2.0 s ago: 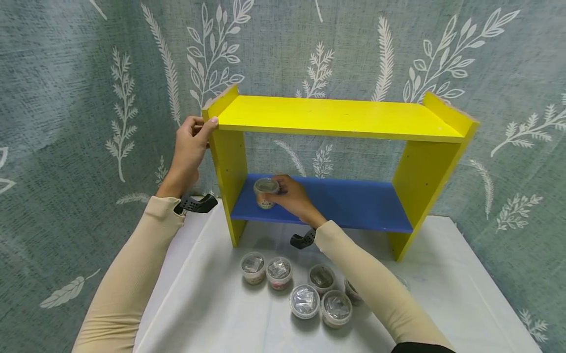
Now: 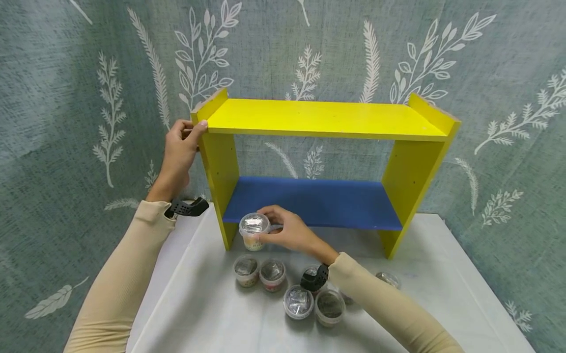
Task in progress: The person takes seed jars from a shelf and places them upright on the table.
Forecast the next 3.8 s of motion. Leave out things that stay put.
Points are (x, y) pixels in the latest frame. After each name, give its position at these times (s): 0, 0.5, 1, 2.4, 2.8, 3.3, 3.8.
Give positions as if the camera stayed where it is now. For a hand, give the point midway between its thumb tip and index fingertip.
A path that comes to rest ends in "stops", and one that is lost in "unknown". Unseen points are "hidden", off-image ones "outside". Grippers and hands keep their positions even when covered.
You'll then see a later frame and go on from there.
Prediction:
small clear plastic seed jar with foil lid: (254, 230) (252, 243) (251, 260) (252, 296) (252, 305) stops
right hand: (250, 225) (248, 239) (244, 254) (243, 294) (242, 301) stops

